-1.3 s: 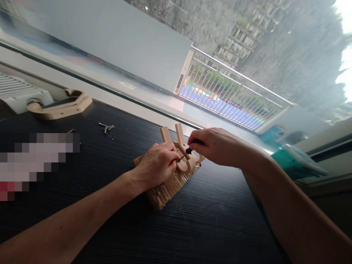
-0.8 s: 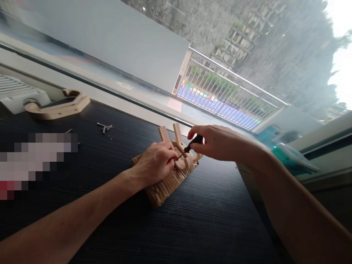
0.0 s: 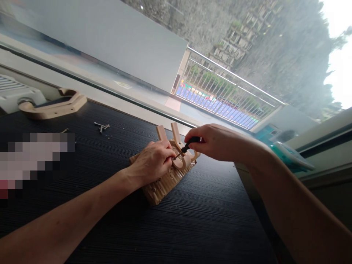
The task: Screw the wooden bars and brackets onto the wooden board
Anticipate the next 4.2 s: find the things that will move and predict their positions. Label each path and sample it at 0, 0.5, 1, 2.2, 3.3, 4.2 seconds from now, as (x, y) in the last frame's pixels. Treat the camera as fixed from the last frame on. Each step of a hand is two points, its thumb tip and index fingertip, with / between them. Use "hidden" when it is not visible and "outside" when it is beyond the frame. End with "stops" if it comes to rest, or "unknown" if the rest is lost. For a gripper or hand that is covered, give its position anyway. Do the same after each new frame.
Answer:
right hand: (192, 144)/(186, 146) (189, 139)/(196, 147) (186, 142)/(190, 149) (187, 141)/(186, 137) (186, 138)/(187, 145) (186, 141)/(192, 150)

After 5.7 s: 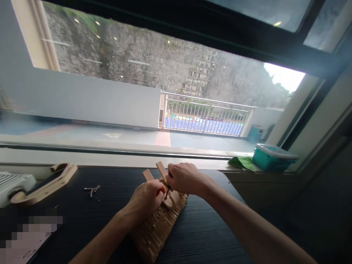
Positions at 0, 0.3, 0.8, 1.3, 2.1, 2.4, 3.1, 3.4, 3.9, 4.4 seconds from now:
left hand: (161, 191)/(165, 196) (158, 199)/(167, 199) (159, 200)/(167, 197) stops
right hand: (168, 175)/(171, 179) (168, 180)/(172, 183) (167, 181)/(171, 183) (171, 181)/(171, 185) (168, 183)/(171, 190) (169, 182)/(171, 180) (167, 178)/(175, 181) (172, 180)/(172, 182) (165, 179)/(173, 182) (166, 178)/(171, 184)

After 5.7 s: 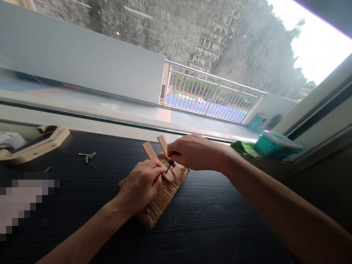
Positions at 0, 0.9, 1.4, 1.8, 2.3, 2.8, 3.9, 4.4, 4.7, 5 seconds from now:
black-handled screwdriver: (172, 162) (171, 161) (171, 160) (170, 156) (203, 166) (186, 172) (181, 177) (184, 173) (190, 170) (200, 164)
brown board with two wooden hooks: (157, 188) (156, 188) (157, 188) (157, 188) (157, 186) (159, 193) (156, 194) (158, 191) (158, 167) (164, 173)
left hand: (160, 174)/(167, 172) (160, 174)/(168, 171) (160, 174)/(167, 172) (159, 174)/(165, 172) (146, 167)/(152, 158) (145, 165)/(152, 158) unknown
right hand: (174, 155)/(174, 161) (170, 154)/(174, 159) (172, 156)/(169, 156) (163, 151)/(172, 156) (196, 165)/(194, 166) (180, 176)/(171, 166) (175, 181)/(170, 174) (174, 179)/(173, 163) (180, 172)/(181, 162) (187, 166)/(186, 155)

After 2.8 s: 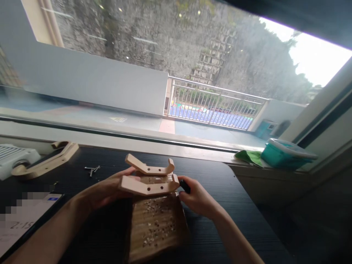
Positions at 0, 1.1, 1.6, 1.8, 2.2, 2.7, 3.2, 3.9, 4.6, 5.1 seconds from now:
black-handled screwdriver: (185, 186) (179, 192) (182, 187) (189, 184) (199, 177) (198, 174) (171, 201) (191, 172) (159, 169) (157, 168)
brown board with two wooden hooks: (157, 209) (153, 211) (155, 207) (157, 181) (162, 187) (160, 181) (161, 180) (146, 165) stops
right hand: (179, 191)/(170, 180) (174, 196)/(168, 188) (172, 194)/(172, 177) (179, 186)/(181, 175) (185, 180)/(185, 168) (187, 176)/(187, 167) (163, 199)/(162, 186) (178, 166)/(179, 171) (160, 170)/(159, 169) (161, 172)/(158, 172)

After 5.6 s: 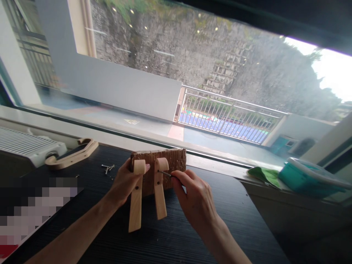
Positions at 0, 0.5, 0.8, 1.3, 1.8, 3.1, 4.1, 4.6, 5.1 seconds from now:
brown board with two wooden hooks: (158, 172) (158, 173) (157, 172) (154, 166) (155, 166) (156, 170) (155, 172) stops
right hand: (176, 178)/(170, 175) (174, 180)/(169, 180) (173, 187)/(166, 184) (171, 182)/(167, 176) (172, 178)/(171, 179) unknown

